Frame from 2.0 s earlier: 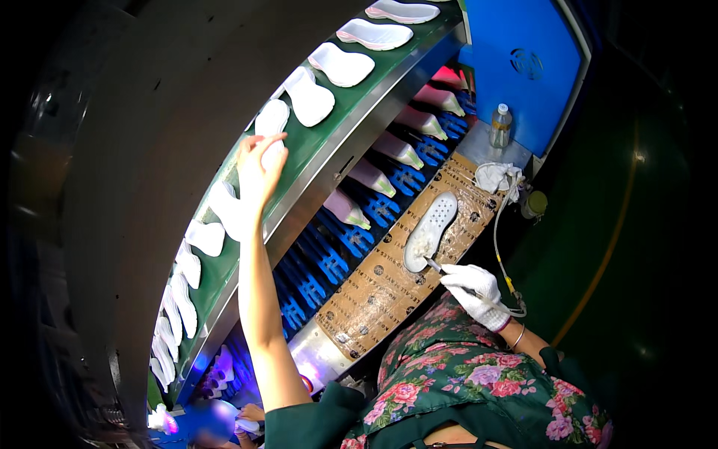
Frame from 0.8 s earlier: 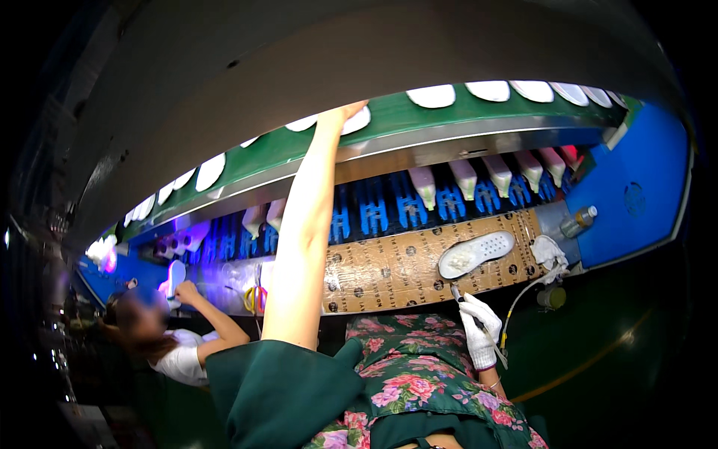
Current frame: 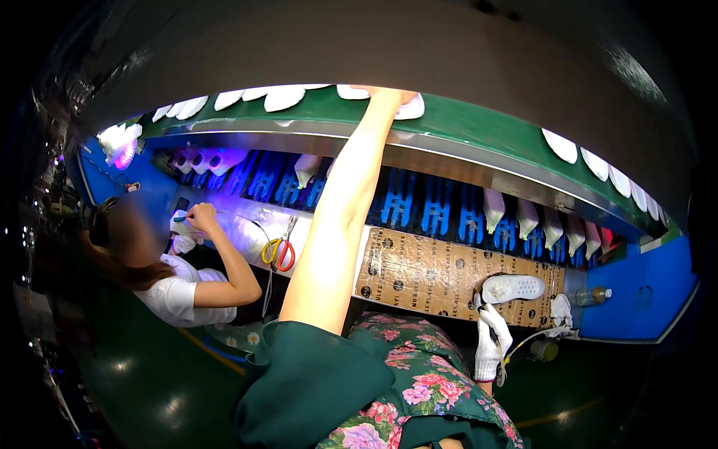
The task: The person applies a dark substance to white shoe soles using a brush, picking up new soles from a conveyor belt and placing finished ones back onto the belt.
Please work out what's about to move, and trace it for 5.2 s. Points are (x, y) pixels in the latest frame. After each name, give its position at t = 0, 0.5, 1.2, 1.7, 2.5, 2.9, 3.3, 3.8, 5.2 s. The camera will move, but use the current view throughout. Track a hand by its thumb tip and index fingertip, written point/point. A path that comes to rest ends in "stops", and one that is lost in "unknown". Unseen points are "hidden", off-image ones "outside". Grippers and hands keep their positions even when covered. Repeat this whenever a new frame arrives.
glue brush with hose: (485, 314) (469, 305) (445, 295) (442, 293) (459, 315) (460, 310) (461, 304) (469, 306) (492, 285)
white shoe sole: (409, 106) (410, 95) (410, 95) (410, 95) (410, 95) (410, 95) (410, 95) (410, 95) (351, 120)
white shoe sole: (355, 92) (352, 77) (352, 77) (352, 77) hidden hidden hidden (273, 100) hidden
white shoe sole: (284, 98) (309, 83) (291, 75) (280, 74) hidden hidden hidden hidden hidden
white shoe sole: (257, 93) (257, 88) (244, 81) (232, 91) hidden hidden hidden hidden hidden
left hand: (420, 73)/(395, 51) (310, 91)/(298, 64) (286, 109)/(273, 90) (268, 90)/(261, 78) (227, 104)/(217, 98) (260, 82)/(250, 69) (368, 89)/(365, 71) (272, 102)/(262, 85) (383, 125)/(381, 110)
right hand: (482, 317)/(484, 311) (470, 305)/(471, 298) (444, 298)/(444, 290) (441, 296)/(442, 289) (454, 313)/(456, 307) (456, 309)/(460, 302) (461, 305)/(464, 298) (464, 306)/(468, 300) (485, 284)/(488, 270)

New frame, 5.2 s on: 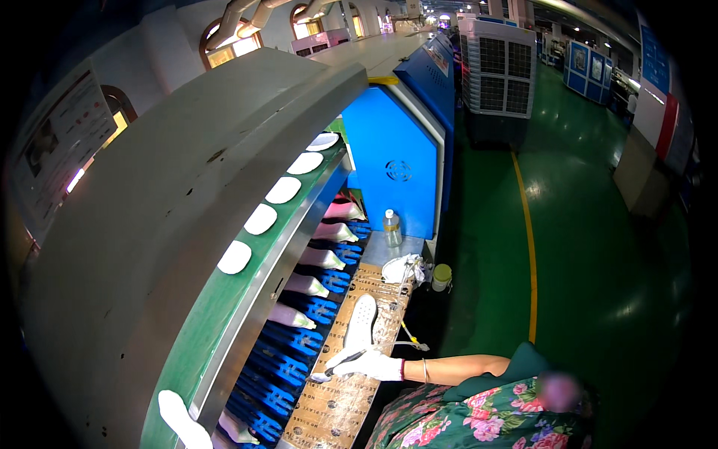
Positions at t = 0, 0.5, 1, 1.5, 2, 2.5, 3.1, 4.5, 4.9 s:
glue brush with hose: (342, 363) (321, 374) (327, 418) (321, 419) (306, 419) (320, 423) (315, 422) outside outside
white shoe sole: (183, 422) outside (364, 439) (337, 440) (335, 430) (328, 425) (326, 432) outside outside
left hand: (194, 401)/(182, 395) (230, 412)/(225, 408) outside/(319, 427) outside/(332, 421) outside/(319, 416) (312, 447)/(315, 414) outside/(306, 421) outside/(290, 448) outside
right hand: (338, 370)/(328, 364) (325, 379)/(313, 373) (334, 418)/(319, 414) (327, 421)/(313, 416) (314, 422)/(300, 416) (324, 425)/(301, 426) (326, 430)/(305, 432) outside outside

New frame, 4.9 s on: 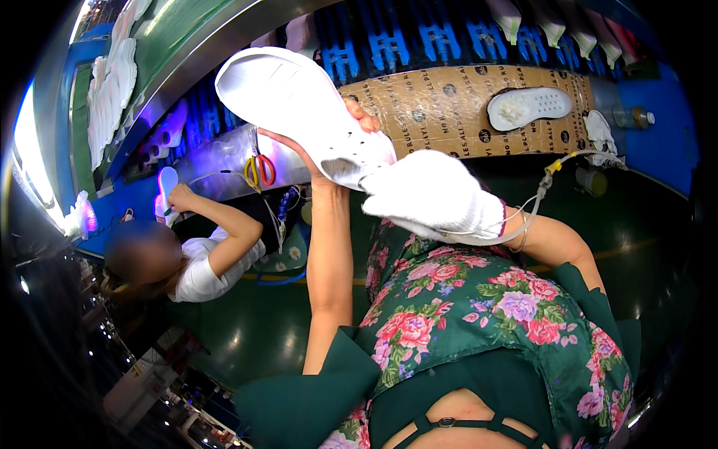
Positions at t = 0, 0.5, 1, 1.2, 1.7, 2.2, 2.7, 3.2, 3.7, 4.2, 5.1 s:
glue brush with hose: (387, 193) (384, 213) (390, 199) (381, 200) (392, 176) (434, 106) (422, 123) (400, 174) (383, 170) (356, 167) (392, 153)
white shoe sole: (309, 118) (322, 106) (383, 121) (394, 133) (386, 152) (387, 124) (416, 123) (363, 140) (339, 140) (353, 117) (357, 105)
left hand: (246, 149)/(331, 103) (256, 109)/(351, 78) (335, 82)/(376, 94) (385, 90)/(382, 105) (403, 110)/(387, 116) (353, 90)/(399, 91) (394, 128)/(414, 116) (319, 173)/(357, 120) (311, 164)/(361, 114) (324, 153)/(386, 104) (310, 131)/(382, 82)
right hand: (388, 208)/(368, 203) (387, 222)/(372, 217) (390, 213)/(374, 209) (390, 217)/(365, 210) (403, 196)/(386, 183) (445, 109)/(436, 98) (422, 128)/(414, 117) (403, 187)/(389, 171) (400, 201)/(386, 170) (376, 194)/(358, 160) (403, 176)/(395, 164)

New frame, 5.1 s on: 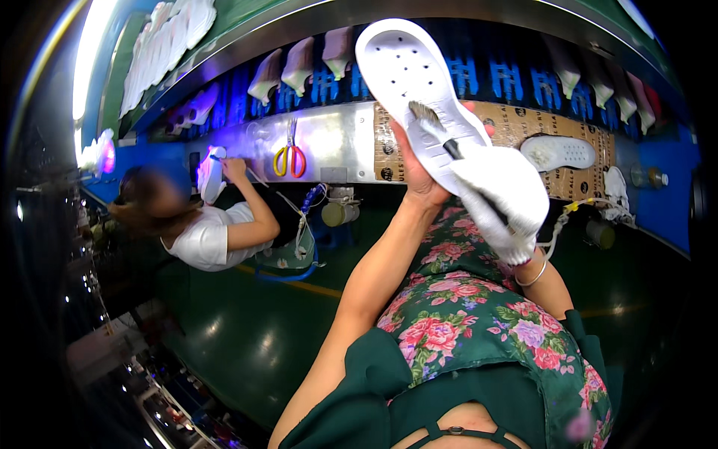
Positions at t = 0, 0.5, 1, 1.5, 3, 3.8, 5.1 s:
glue brush with hose: (460, 159) (469, 182) (445, 207) (458, 187) (520, 103) (518, 175) (498, 144)
white shoe sole: (426, 112) (409, 97) (418, 97) (436, 103) (458, 130) (415, 112) (364, 153)
white shoe sole: (199, 20) (199, 20) (199, 20) (199, 20) (199, 20) (199, 20) (227, 14)
left hand: (378, 124)/(451, 98) (351, 112)/(429, 75) (345, 108)/(437, 75) (347, 88)/(449, 86) (405, 122)/(465, 123) (353, 148)/(400, 97) (220, 30)/(216, 23)
right hand: (463, 183)/(462, 169) (456, 187)/(455, 176) (447, 217)/(435, 201) (457, 201)/(453, 184) (512, 121)/(509, 99) (526, 176)/(525, 162) (508, 142)/(507, 132)

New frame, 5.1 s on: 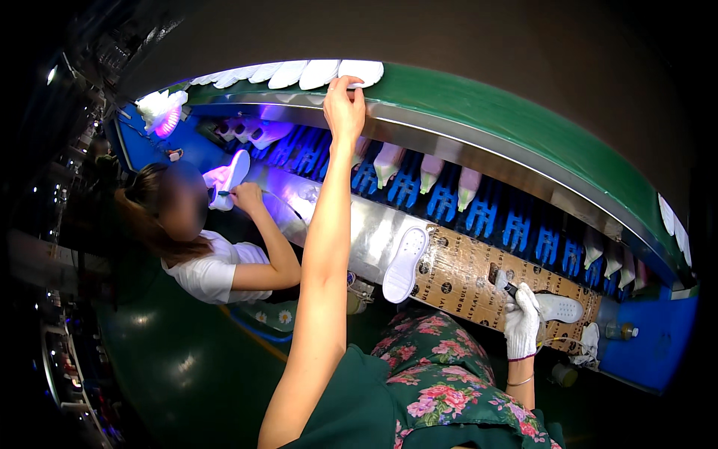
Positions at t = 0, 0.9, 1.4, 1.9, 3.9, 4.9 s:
glue brush with hose: (514, 292) (499, 305) (512, 290) (511, 302) (461, 327) (479, 322)
white shoe sole: (360, 73) (459, 318) (471, 298) (473, 295) (483, 264) (474, 285)
left hand: (357, 89)/(357, 79) (426, 276)/(459, 288) (435, 267)/(473, 265) (436, 262)/(474, 265) (456, 210)/(478, 234) (499, 262)/(477, 264)
right hand: (523, 292)/(524, 284) (498, 317)/(502, 304) (502, 305)/(511, 285) (500, 311)/(504, 299) (453, 340)/(452, 330) (472, 336)/(471, 325)

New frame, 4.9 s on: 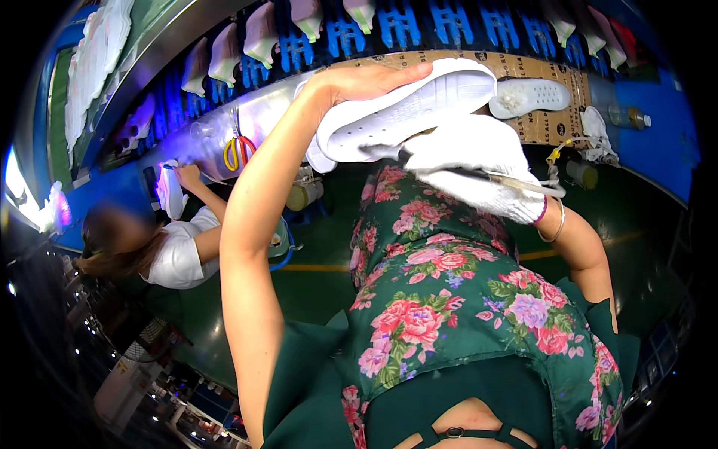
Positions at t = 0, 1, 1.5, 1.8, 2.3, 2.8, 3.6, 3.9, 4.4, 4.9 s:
glue brush with hose: (424, 159) (458, 127) (435, 117) (429, 89) (393, 117) (429, 98) (434, 137) (444, 129) (436, 171) (441, 162)
white shoe sole: (404, 110) (410, 101) (373, 94) (382, 75) (392, 68) (384, 58) (377, 51) (377, 42) (398, 48) (414, 52)
left hand: (419, 67)/(403, 82) (340, 98)/(396, 78) (330, 113)/(387, 75) (351, 109)/(406, 75) (364, 97)/(414, 67) (364, 85)/(418, 54) (333, 67)/(420, 35) (323, 59)/(424, 36) (321, 52)/(443, 46) (307, 63)/(443, 53)
right hand: (426, 181)/(414, 170) (453, 137)/(446, 118) (440, 152)/(438, 124) (428, 130)/(419, 101) (409, 140)/(429, 83) (436, 143)/(439, 95) (434, 155)/(426, 130) (441, 161)/(436, 133) (436, 180)/(430, 168) (444, 181)/(444, 163)

